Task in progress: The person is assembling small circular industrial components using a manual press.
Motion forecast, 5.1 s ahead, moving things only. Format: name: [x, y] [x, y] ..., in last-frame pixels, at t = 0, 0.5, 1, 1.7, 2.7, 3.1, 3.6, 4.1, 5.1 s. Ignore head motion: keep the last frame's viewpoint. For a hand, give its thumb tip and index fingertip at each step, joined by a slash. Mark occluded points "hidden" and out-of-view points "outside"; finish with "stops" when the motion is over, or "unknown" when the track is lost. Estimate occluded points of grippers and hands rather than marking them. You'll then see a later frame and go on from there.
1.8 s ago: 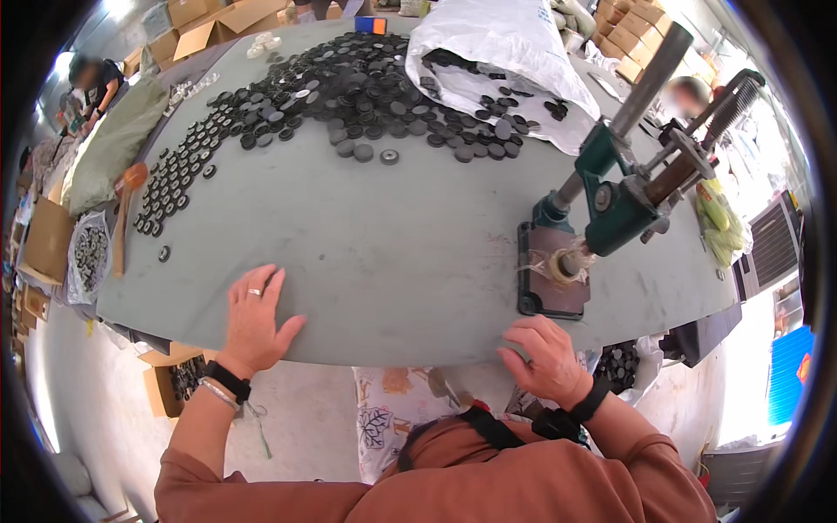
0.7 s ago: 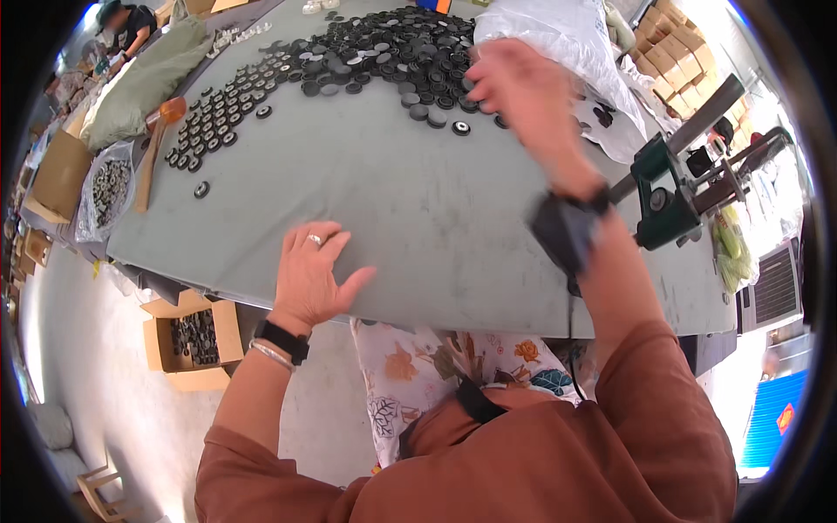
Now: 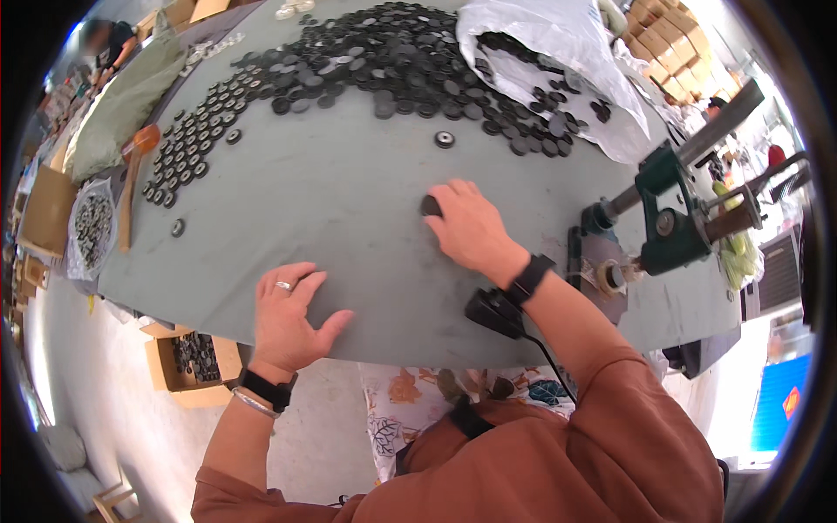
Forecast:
bunch of black bearing wheels: [196, 137] [196, 137] [196, 137] [196, 137] [196, 137] [196, 137] [196, 137] [196, 137] [209, 164]
black round cap: [430, 205] [522, 228] hidden hidden hidden hidden hidden hidden hidden
black round cap: hidden [503, 210] [501, 218] [512, 230] [512, 230] [512, 230] hidden hidden hidden
black round cap: hidden hidden hidden [503, 197] [487, 148] hidden hidden hidden hidden
left hand: [339, 315]/[322, 278] [327, 307]/[313, 272] [328, 310]/[313, 277] [325, 315]/[311, 280] [323, 312]/[309, 278] [337, 325]/[313, 284] [355, 338]/[327, 299] [212, 273]/[198, 253] [187, 155]/[179, 133]
right hand: [432, 222]/[434, 197] [514, 242]/[520, 217] [489, 230]/[496, 208] [503, 203]/[503, 195] [524, 136]/[546, 126] [481, 125]/[506, 119] [394, 144]/[407, 101] [318, 129]/[315, 107] [187, 144]/[185, 134]

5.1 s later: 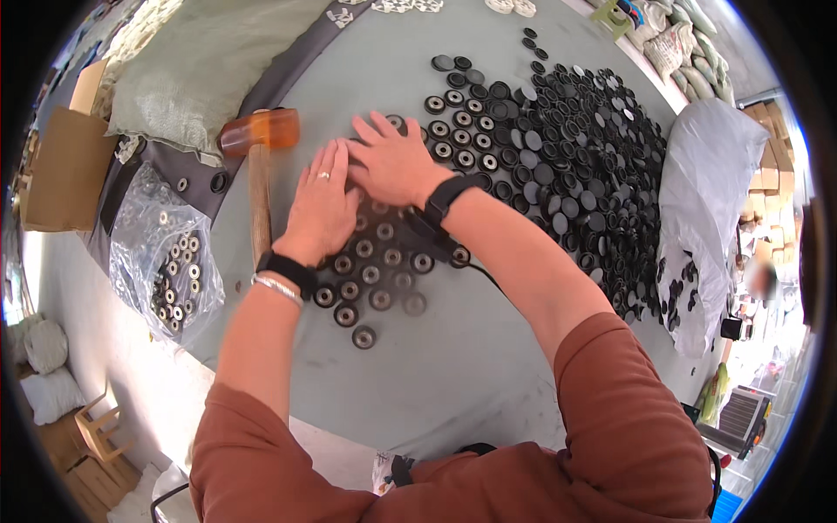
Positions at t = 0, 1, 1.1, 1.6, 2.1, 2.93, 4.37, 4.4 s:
bunch of black bearing wheels: [386, 222] [442, 327] [442, 327] [440, 331] [438, 323] [477, 338] [445, 338] [438, 337]
left hand: [351, 190]/[340, 144] [465, 117]/[463, 93] [459, 125]/[461, 103] [455, 279]/[469, 244] [458, 133]/[472, 108] [492, 292]/[506, 263] [426, 386]/[415, 362] [405, 388]/[388, 365]
right hand: [352, 170]/[345, 143] [467, 149]/[467, 140] [465, 157]/[467, 145] [475, 306]/[472, 276] [474, 210]/[474, 204] [545, 300]/[553, 284] [544, 259]/[543, 250] [539, 260]/[538, 251]

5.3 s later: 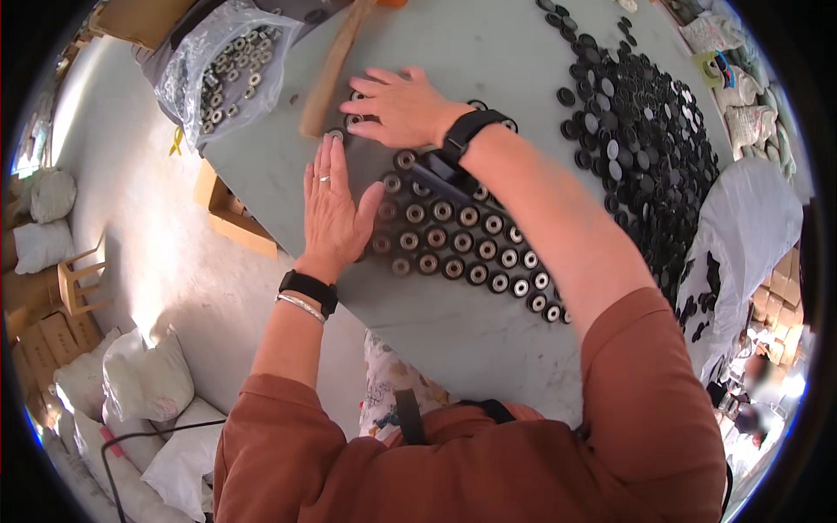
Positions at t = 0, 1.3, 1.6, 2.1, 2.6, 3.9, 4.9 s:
bunch of black bearing wheels: [458, 229] [515, 270] [515, 275] [539, 291] [554, 297] [550, 307] [550, 307]
left hand: [376, 185]/[338, 141] [475, 338]/[445, 271] [478, 352]/[485, 283] [496, 367]/[503, 302] [499, 307]/[492, 251] [599, 229]/[602, 200] [616, 258]/[624, 243]
right hand: [359, 128]/[356, 110] [487, 180]/[478, 149] [496, 243]/[494, 209] [590, 274]/[608, 253] [553, 378]/[580, 358] [648, 316]/[646, 315] [642, 319]/[641, 320]

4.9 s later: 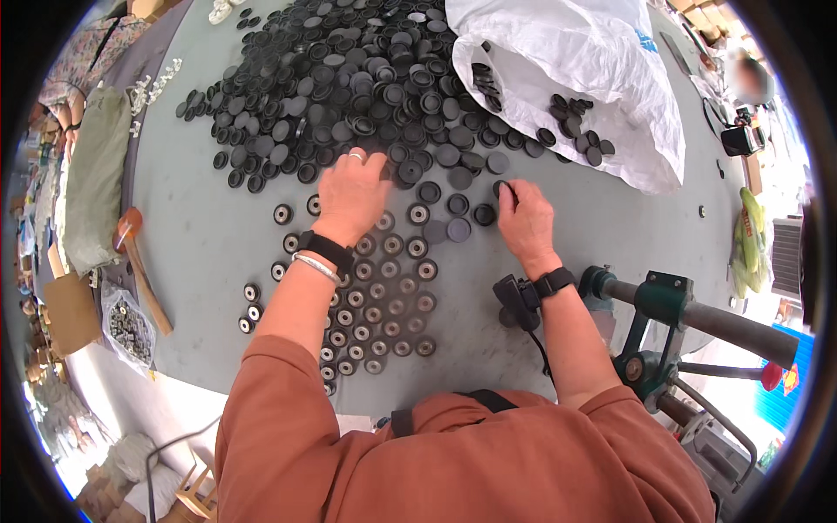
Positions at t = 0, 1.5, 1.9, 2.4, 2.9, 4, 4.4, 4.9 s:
black round cap: hidden [329, 135] [356, 168] [361, 172] [376, 210] hidden hidden [385, 391]
black round cap: hidden hidden [479, 146] [497, 223] hidden hidden hidden hidden
handful of black caps: [578, 127] [578, 127] [578, 127] [578, 127] [578, 127] [578, 127] [575, 118] [564, 146]
left hand: [390, 183]/[380, 164] [347, 134]/[337, 130] [364, 172]/[360, 155] [366, 178]/[367, 162] [389, 213]/[376, 184] [404, 164]/[385, 162] [475, 280]/[472, 274] [407, 386]/[403, 385]
right hand: [503, 189]/[508, 188] [508, 226]/[521, 207] [472, 154]/[471, 144] [504, 217]/[494, 214] [473, 175]/[478, 162] [495, 184]/[517, 165] [561, 112]/[577, 113] [521, 117]/[537, 111]

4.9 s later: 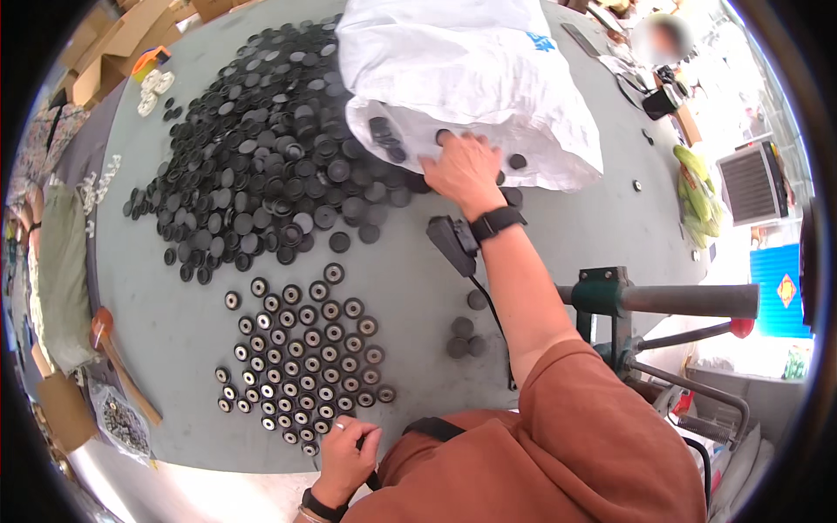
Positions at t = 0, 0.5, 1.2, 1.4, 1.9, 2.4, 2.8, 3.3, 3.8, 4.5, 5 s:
white woven sack: [464, 85] [464, 85] [456, 43] [460, 43] [500, 145] stops
black round cap: [362, 441] [390, 396] hidden hidden hidden hidden hidden hidden hidden [395, 437] [389, 427]
handful of black caps: [477, 177] [448, 200] [451, 218] [451, 218] [451, 218] [451, 218] [451, 218] hidden hidden hidden hidden
handful of black caps: hidden hidden hidden hidden hidden hidden hidden [458, 123] [458, 223] [464, 264] [478, 278]
left hand: [381, 433]/[377, 433] [398, 400]/[394, 391] [436, 259]/[420, 265] [432, 257]/[416, 268] [437, 261]/[421, 273] [439, 258]/[423, 270] [437, 261]/[419, 268] [436, 239]/[415, 245] [437, 321]/[420, 325] [412, 438]/[405, 419] [402, 420]/[396, 414]
right hand: [430, 161]/[445, 150] [427, 197]/[423, 181] outside [473, 49]/[472, 35] [405, 180]/[406, 159] [411, 259]/[412, 235] [414, 123]/[423, 96] [443, 130]/[452, 114] [418, 263]/[434, 217] [423, 300]/[440, 254] [462, 293]/[470, 285]

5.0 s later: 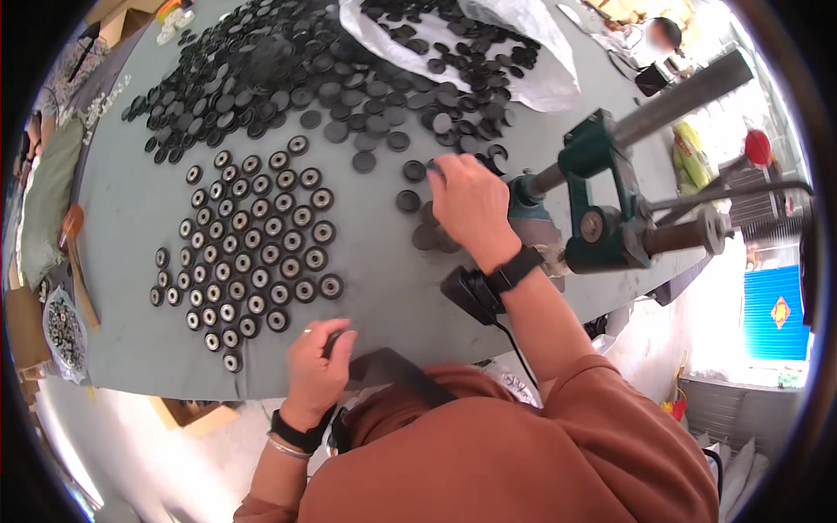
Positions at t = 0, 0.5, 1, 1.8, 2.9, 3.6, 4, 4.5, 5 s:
black round cap: [332, 344] [327, 342] [331, 361] [327, 327] [323, 323] [343, 262] [332, 271] [355, 295] [357, 294]
handful of black caps: hidden hidden [431, 44] [447, 130] [443, 200] [435, 212] [435, 212] [435, 212] hidden
black bearing wheel: [330, 285] [330, 285] [330, 285] [330, 285] [330, 285] [330, 285] [330, 283] [354, 304] [355, 303]
left hand: [349, 336]/[344, 326] [337, 333]/[335, 329] [345, 351]/[343, 340] [341, 320]/[335, 315] [328, 322]/[330, 311] [336, 322]/[319, 301] [334, 321]/[323, 303] [350, 329]/[341, 297] [353, 328]/[344, 302]
right hand: [433, 180]/[442, 171] [439, 77]/[473, 75] [409, 34]/[447, 32] [416, 95]/[444, 74] [372, 234]/[370, 198] [345, 274]/[344, 264] [332, 272]/[343, 258] [379, 251]/[391, 243] [367, 161]/[367, 150]

